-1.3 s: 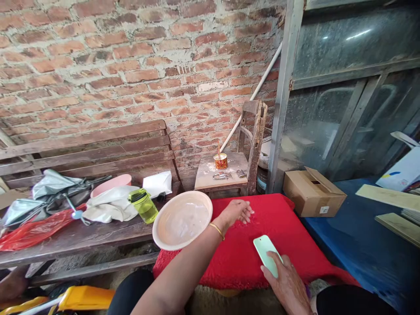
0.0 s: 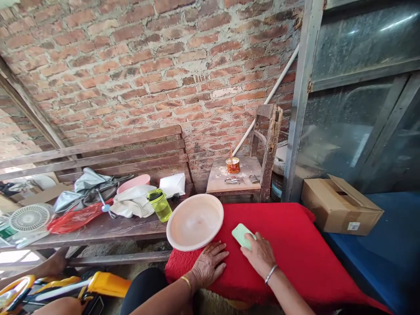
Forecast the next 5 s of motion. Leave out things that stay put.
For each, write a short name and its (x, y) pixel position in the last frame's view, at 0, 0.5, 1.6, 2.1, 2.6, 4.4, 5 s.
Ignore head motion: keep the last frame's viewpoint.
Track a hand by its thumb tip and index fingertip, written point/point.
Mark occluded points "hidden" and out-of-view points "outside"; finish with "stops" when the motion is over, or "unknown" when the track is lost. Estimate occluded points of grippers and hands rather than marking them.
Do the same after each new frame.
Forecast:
mint green scrub brush: (244, 237) (258, 226) (290, 227) (254, 247) (263, 247) (266, 234) (282, 223)
right hand: (246, 245)/(246, 237) (260, 234)/(262, 227) (290, 233)/(294, 229) (259, 256)/(256, 247) (267, 259)/(267, 250) (258, 241)/(261, 237) (275, 227)/(281, 225)

